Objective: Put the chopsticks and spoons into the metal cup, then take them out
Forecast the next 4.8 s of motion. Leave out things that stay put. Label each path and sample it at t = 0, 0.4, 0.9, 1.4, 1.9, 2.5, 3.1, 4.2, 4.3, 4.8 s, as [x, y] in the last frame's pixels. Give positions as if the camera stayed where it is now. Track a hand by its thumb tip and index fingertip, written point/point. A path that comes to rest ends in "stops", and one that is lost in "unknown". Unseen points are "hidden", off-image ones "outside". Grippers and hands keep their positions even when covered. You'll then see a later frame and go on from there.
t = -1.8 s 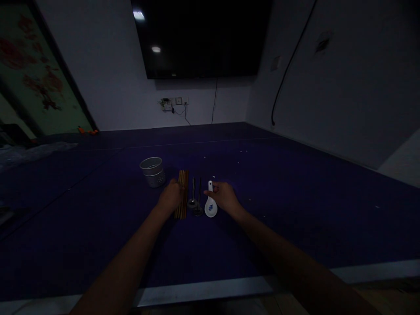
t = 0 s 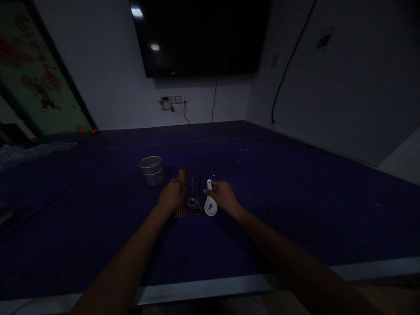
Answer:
white ceramic spoon: [211, 201] [210, 201] [210, 201] [207, 198] [207, 199] [208, 197] [207, 197] [205, 195] stops
left hand: [185, 188]/[182, 192] [184, 188]/[182, 191] [183, 186]/[181, 190] [194, 188]/[190, 189] [195, 194]/[197, 190] [200, 196]/[204, 191] [199, 196]/[202, 191] [200, 205]/[203, 188] stops
right hand: [205, 190]/[210, 194] [205, 191]/[209, 194] [205, 191]/[208, 193] [206, 191]/[207, 183] [205, 192]/[204, 179] [206, 190]/[204, 179] [208, 194]/[206, 190] stops

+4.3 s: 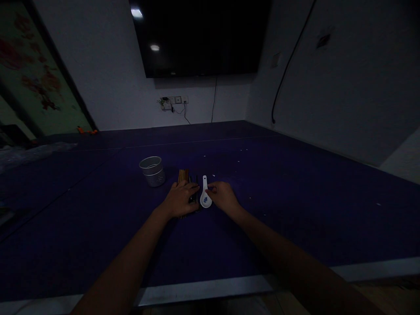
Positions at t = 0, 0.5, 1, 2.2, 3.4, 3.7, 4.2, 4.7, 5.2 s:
metal cup: [153, 171] [153, 171] [153, 171] [153, 171] [153, 168] [185, 163] [201, 172] [215, 171] [224, 170]
left hand: [200, 206]/[203, 189] [202, 207]/[204, 189] [202, 209]/[203, 189] [167, 172]/[126, 162] [164, 174]/[133, 163] [193, 178]/[164, 153] [209, 190]/[182, 156] [180, 176]/[179, 177] [181, 185]/[177, 188]
right hand: [207, 191]/[205, 190] [207, 192]/[204, 189] [206, 191]/[204, 188] [211, 180]/[209, 179] [212, 180]/[210, 178] [202, 185]/[213, 157] [198, 191]/[211, 157] unknown

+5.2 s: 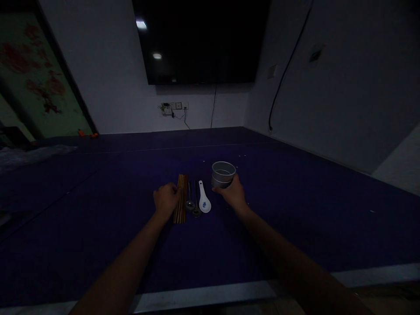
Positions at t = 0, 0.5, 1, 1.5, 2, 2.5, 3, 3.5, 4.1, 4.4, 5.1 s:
right hand: [213, 188]/[227, 173] [212, 190]/[226, 174] [210, 188]/[232, 167] [208, 186]/[210, 194] [199, 193]/[205, 201] stops

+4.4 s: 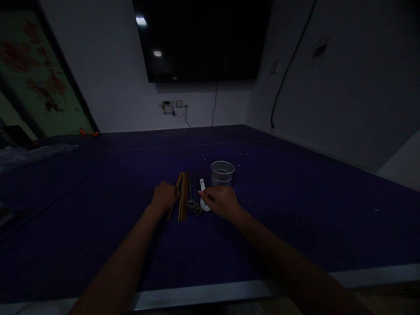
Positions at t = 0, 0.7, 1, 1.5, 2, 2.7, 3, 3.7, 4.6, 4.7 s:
pair of wooden chopsticks: [175, 197] [174, 197] [174, 196] [173, 196] [175, 184] [205, 191] [209, 187] [219, 176] stops
left hand: [179, 191]/[173, 194] [177, 191]/[172, 193] [176, 191]/[172, 193] [174, 192]/[171, 193] [177, 180]/[177, 187] [208, 186]/[206, 196] [210, 186]/[209, 198] [213, 191]/[214, 201] stops
right hand: [200, 192]/[206, 200] [200, 192]/[205, 200] [199, 192]/[205, 201] [199, 193]/[205, 201] [201, 190]/[207, 200] [205, 179]/[203, 188] [208, 178]/[206, 185] [220, 169]/[217, 176] [222, 169]/[216, 172] [222, 169]/[216, 172]

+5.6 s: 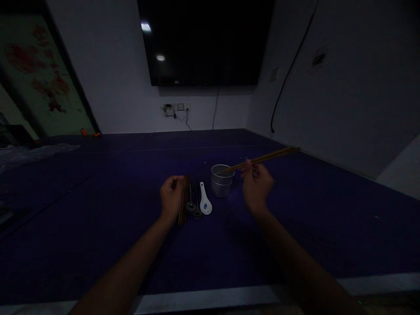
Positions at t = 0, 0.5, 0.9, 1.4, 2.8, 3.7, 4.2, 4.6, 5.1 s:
pair of wooden chopsticks: [260, 160] [246, 162] [240, 160] [234, 157] [233, 150] stops
right hand: [248, 162]/[244, 168] [237, 167]/[237, 176] [232, 167]/[231, 172] [229, 163]/[228, 167] [227, 159]/[226, 155] [228, 158]/[227, 154] [228, 156]/[228, 153] stops

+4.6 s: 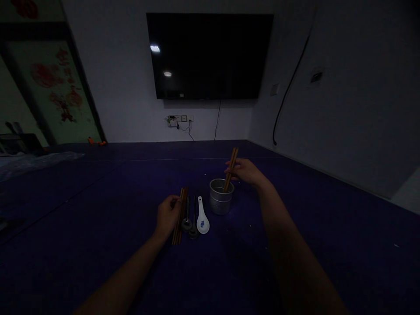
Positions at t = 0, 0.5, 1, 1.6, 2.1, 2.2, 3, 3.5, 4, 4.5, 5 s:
pair of wooden chopsticks: [230, 171] [230, 170] [233, 156] stops
pair of wooden chopsticks: [178, 216] [178, 216] [178, 216] [175, 216] [175, 216] [175, 216] [174, 214] [172, 213] [185, 185] [189, 183] [189, 182]
left hand: [180, 200]/[182, 200] [180, 201]/[183, 200] [178, 207]/[176, 210] [177, 208]/[177, 207] [179, 206]/[172, 213] [180, 206]/[172, 213] [177, 206]/[173, 208] [173, 206]/[171, 208] [180, 192]/[182, 193] [184, 192]/[186, 194] [185, 193]/[188, 194]
right hand: [227, 172]/[225, 166] [226, 172]/[224, 166] [247, 157]/[246, 158] [231, 162]/[235, 169] [210, 173]/[213, 180] [208, 176]/[211, 183] [206, 178]/[206, 183] [203, 180]/[202, 185] [192, 180]/[193, 186] [181, 174]/[189, 182] [180, 178]/[187, 185]

